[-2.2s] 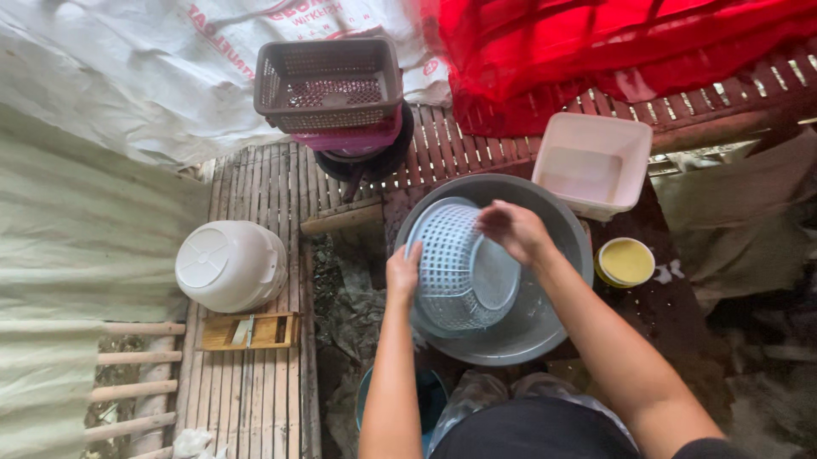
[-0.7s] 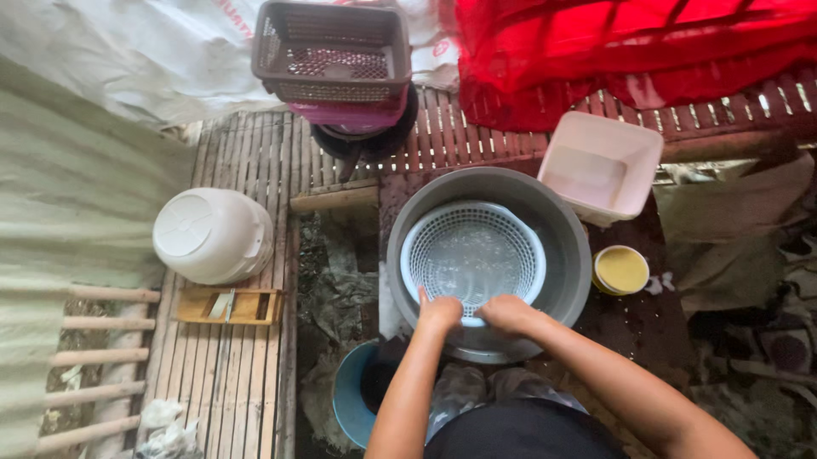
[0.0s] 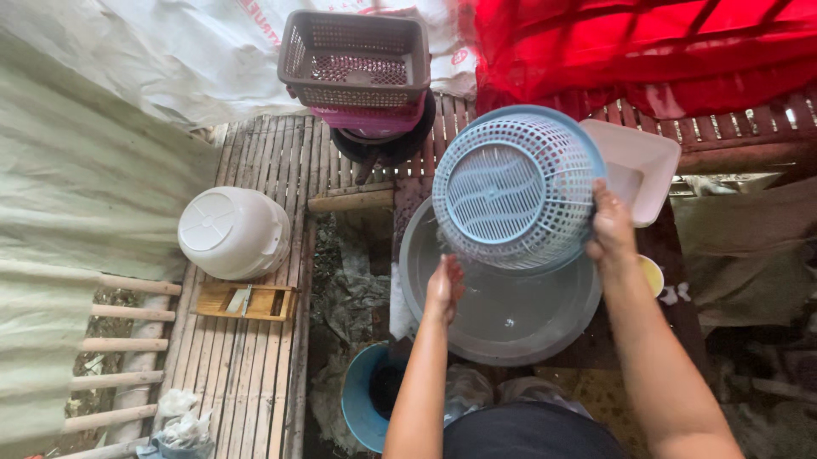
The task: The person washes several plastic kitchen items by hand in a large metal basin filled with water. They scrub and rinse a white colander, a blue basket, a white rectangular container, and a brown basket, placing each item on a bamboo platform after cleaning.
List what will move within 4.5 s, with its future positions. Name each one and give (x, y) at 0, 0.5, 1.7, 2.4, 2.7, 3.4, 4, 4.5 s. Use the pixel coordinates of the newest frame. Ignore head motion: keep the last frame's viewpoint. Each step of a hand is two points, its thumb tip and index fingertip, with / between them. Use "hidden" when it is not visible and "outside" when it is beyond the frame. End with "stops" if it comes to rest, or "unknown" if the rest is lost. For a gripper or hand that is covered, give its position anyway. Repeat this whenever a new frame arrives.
blue plastic colander: (516, 190) (502, 203) (497, 216) (434, 193) (334, 208) (305, 193) (303, 186) (307, 180)
stack of white plastic colanders: (234, 233) (234, 233) (234, 233) (234, 233) (234, 233) (225, 228) (228, 229) (223, 216)
left hand: (444, 260)/(453, 259) (439, 259)/(449, 255) (429, 250)/(433, 239) (376, 252)/(379, 240) (304, 269)/(303, 260) (266, 259)/(272, 255) (277, 255)/(279, 256) (257, 255)/(259, 254)
right hand: (599, 182)/(579, 188) (577, 207)/(557, 211) (592, 202)/(559, 204) (522, 177)/(492, 186) (398, 211)/(382, 211) (349, 197)/(337, 196) stops

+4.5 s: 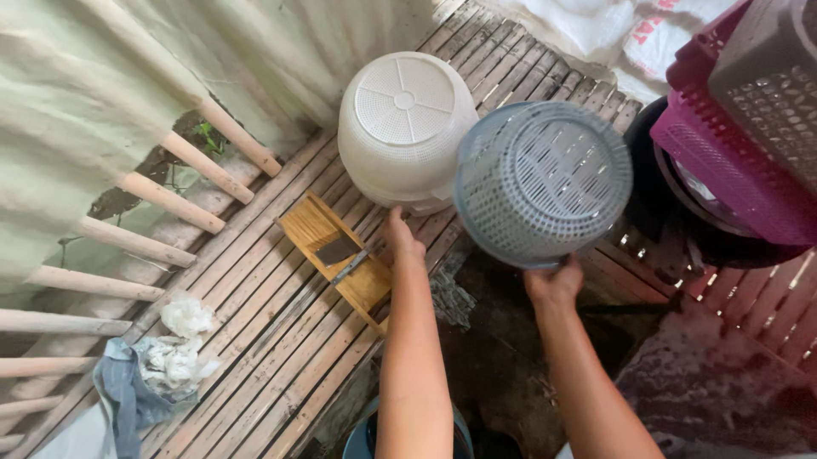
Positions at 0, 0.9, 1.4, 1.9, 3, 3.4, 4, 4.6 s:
blue plastic colander: (543, 184) (540, 174) (521, 201) (528, 209) (484, 211) hidden hidden hidden
stack of white plastic colanders: (406, 131) (401, 135) (393, 137) (399, 144) (402, 142) (412, 158) (396, 147) (390, 140)
left hand: (396, 205)/(397, 202) (407, 217)/(406, 217) (416, 211)/(422, 221) (403, 217)/(402, 215) (422, 213)/(414, 216) (430, 235)/(424, 236) (437, 227)/(438, 220) (415, 295)/(354, 289)
right hand: (571, 248)/(556, 226) (579, 225)/(569, 212) (554, 249)/(542, 240) (565, 260)/(553, 251) (487, 238)/(489, 239) (464, 223)/(460, 214) (442, 215)/(446, 205) (408, 209)/(444, 168)

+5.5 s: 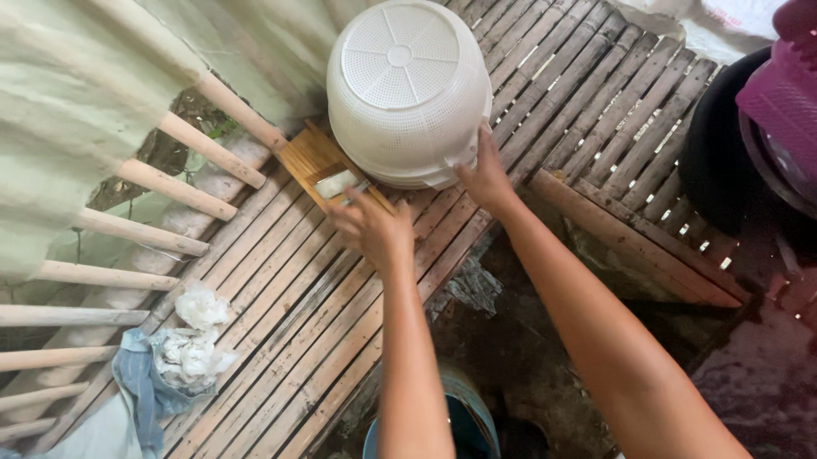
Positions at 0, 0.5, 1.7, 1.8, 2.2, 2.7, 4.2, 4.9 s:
stack of white plastic colanders: (408, 94) (414, 90) (401, 111) stops
wooden mandoline slicer: (334, 181) (344, 202) stops
left hand: (406, 201)/(343, 186) (412, 125)/(387, 100) (614, 247)/(601, 237) (708, 303)/(704, 296) outside outside outside outside
right hand: (457, 167)/(484, 122) (459, 162)/(490, 121) outside outside outside outside outside outside

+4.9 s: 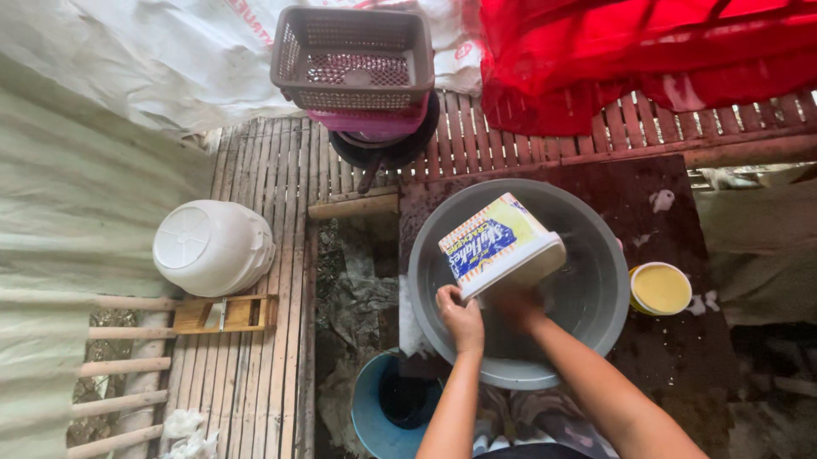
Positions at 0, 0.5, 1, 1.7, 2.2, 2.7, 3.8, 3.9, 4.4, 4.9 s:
white SkyFlakes cracker tub: (500, 250) (514, 258) (511, 255) (507, 265) (492, 270) (485, 266) (510, 265) (510, 265) (504, 260) (503, 254)
left hand: (470, 297)/(458, 292) (483, 308)/(471, 299) (476, 282)/(460, 274) (464, 278)/(437, 271) (476, 254)/(484, 230) (515, 291)/(499, 245) (459, 279)/(450, 257) (460, 281)/(453, 266) (503, 291)/(497, 276) (453, 260)/(446, 262)
right hand: (496, 301)/(494, 294) (497, 302)/(498, 294) (480, 305)/(479, 294) (503, 328)/(485, 313) (486, 317)/(471, 314) (500, 313)/(500, 295) (548, 262)/(556, 255) (545, 261)/(556, 255) (478, 298)/(482, 280) (544, 269)/(555, 260)

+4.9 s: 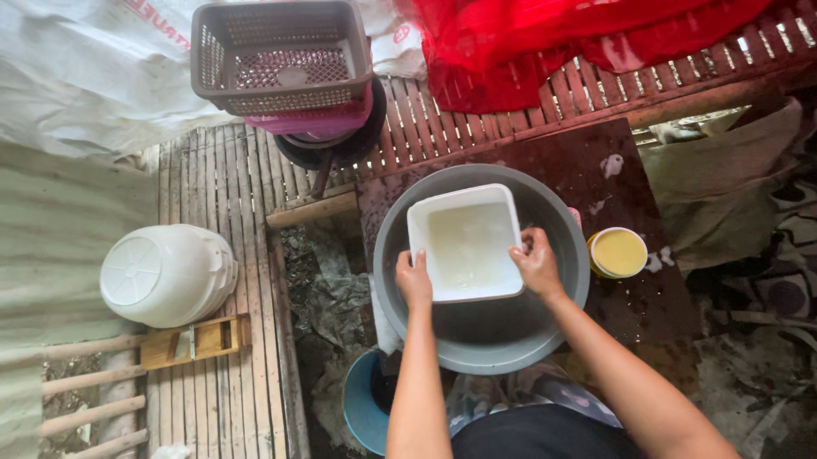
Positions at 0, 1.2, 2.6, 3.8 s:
white SkyFlakes cracker tub: (465, 244) (447, 253) (464, 279) (460, 262)
left hand: (422, 252)/(415, 255) (430, 261)/(417, 259) (421, 251)/(413, 245) (401, 256)/(401, 252)
right hand: (510, 247)/(520, 236) (510, 257)/(508, 261) (464, 210)/(454, 220) (533, 230)/(525, 229)

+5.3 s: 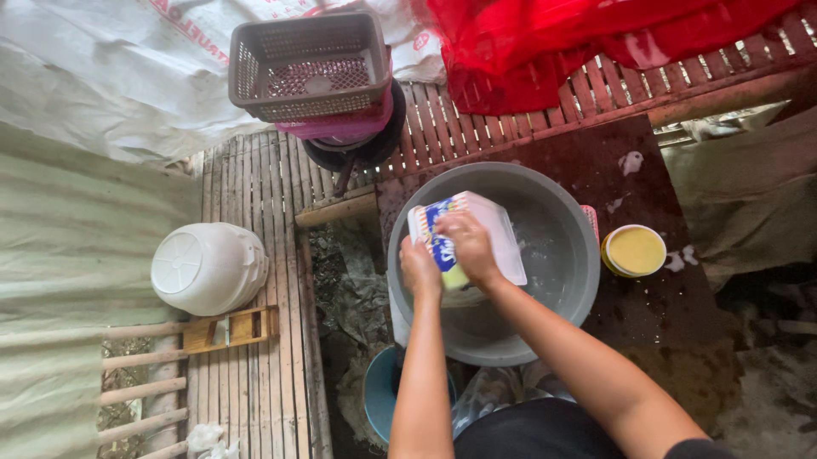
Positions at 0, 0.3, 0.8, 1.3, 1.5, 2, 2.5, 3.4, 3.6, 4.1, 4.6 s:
white SkyFlakes cracker tub: (467, 246) (461, 249) (463, 263) (481, 258) (477, 253) (463, 261) (457, 262) (456, 257) (460, 254) (474, 256) (494, 241)
left hand: (419, 239)/(414, 237) (435, 234)/(423, 224) (438, 225)/(426, 221) (429, 246)/(442, 256) (428, 253)/(442, 255) (438, 262)/(430, 249) (427, 239)/(423, 257) (408, 251)/(412, 260) (411, 243)/(415, 257) (456, 235)/(446, 238) (514, 295)/(511, 293)
right hand: (445, 225)/(438, 229) (471, 214)/(474, 198) (506, 205)/(499, 213) (471, 223)/(477, 209) (448, 263)/(456, 228) (508, 210)/(500, 203) (491, 210)/(487, 223) (517, 209)/(512, 213) (448, 234)/(444, 214) (498, 213)/(503, 196) (537, 246)/(548, 234)

